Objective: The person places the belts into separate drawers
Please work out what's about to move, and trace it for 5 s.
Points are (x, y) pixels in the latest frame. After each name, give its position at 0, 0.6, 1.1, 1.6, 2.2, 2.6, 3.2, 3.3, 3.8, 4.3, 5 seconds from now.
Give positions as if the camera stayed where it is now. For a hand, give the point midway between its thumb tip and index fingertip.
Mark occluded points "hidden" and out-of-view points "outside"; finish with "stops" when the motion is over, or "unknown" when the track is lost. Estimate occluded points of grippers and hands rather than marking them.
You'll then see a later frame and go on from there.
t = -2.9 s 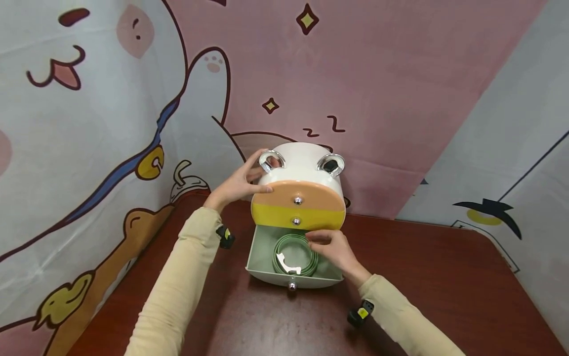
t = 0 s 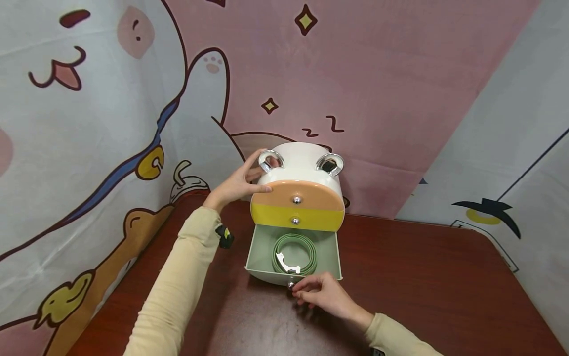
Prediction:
pale green drawer: (293, 262) (293, 262) (293, 262) (293, 261) (294, 259) (295, 256) (296, 252) (296, 251) (294, 249) (294, 247) (295, 241)
coiled green belt: (293, 255) (293, 255) (293, 255) (293, 255) (294, 251) (295, 248) (296, 243) (296, 242) (294, 241) (295, 238) (295, 234)
right hand: (301, 295) (301, 299) (299, 297) (296, 293) (297, 282) (299, 277) (299, 269) (299, 269) (299, 267) (298, 261) (299, 252)

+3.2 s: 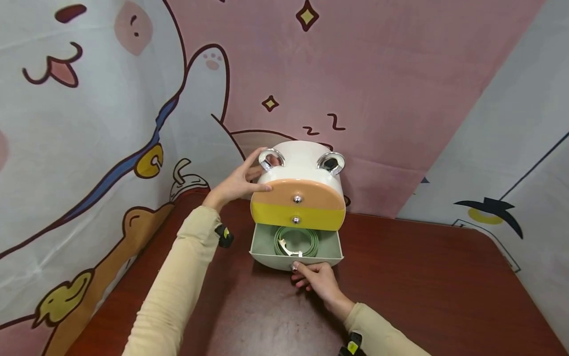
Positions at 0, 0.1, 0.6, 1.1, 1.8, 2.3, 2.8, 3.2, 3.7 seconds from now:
pale green drawer: (296, 251) (296, 251) (295, 249) (294, 246) (295, 241) (295, 238) stops
right hand: (299, 268) (299, 268) (300, 267) (298, 261) (299, 252) (299, 246) (298, 242) stops

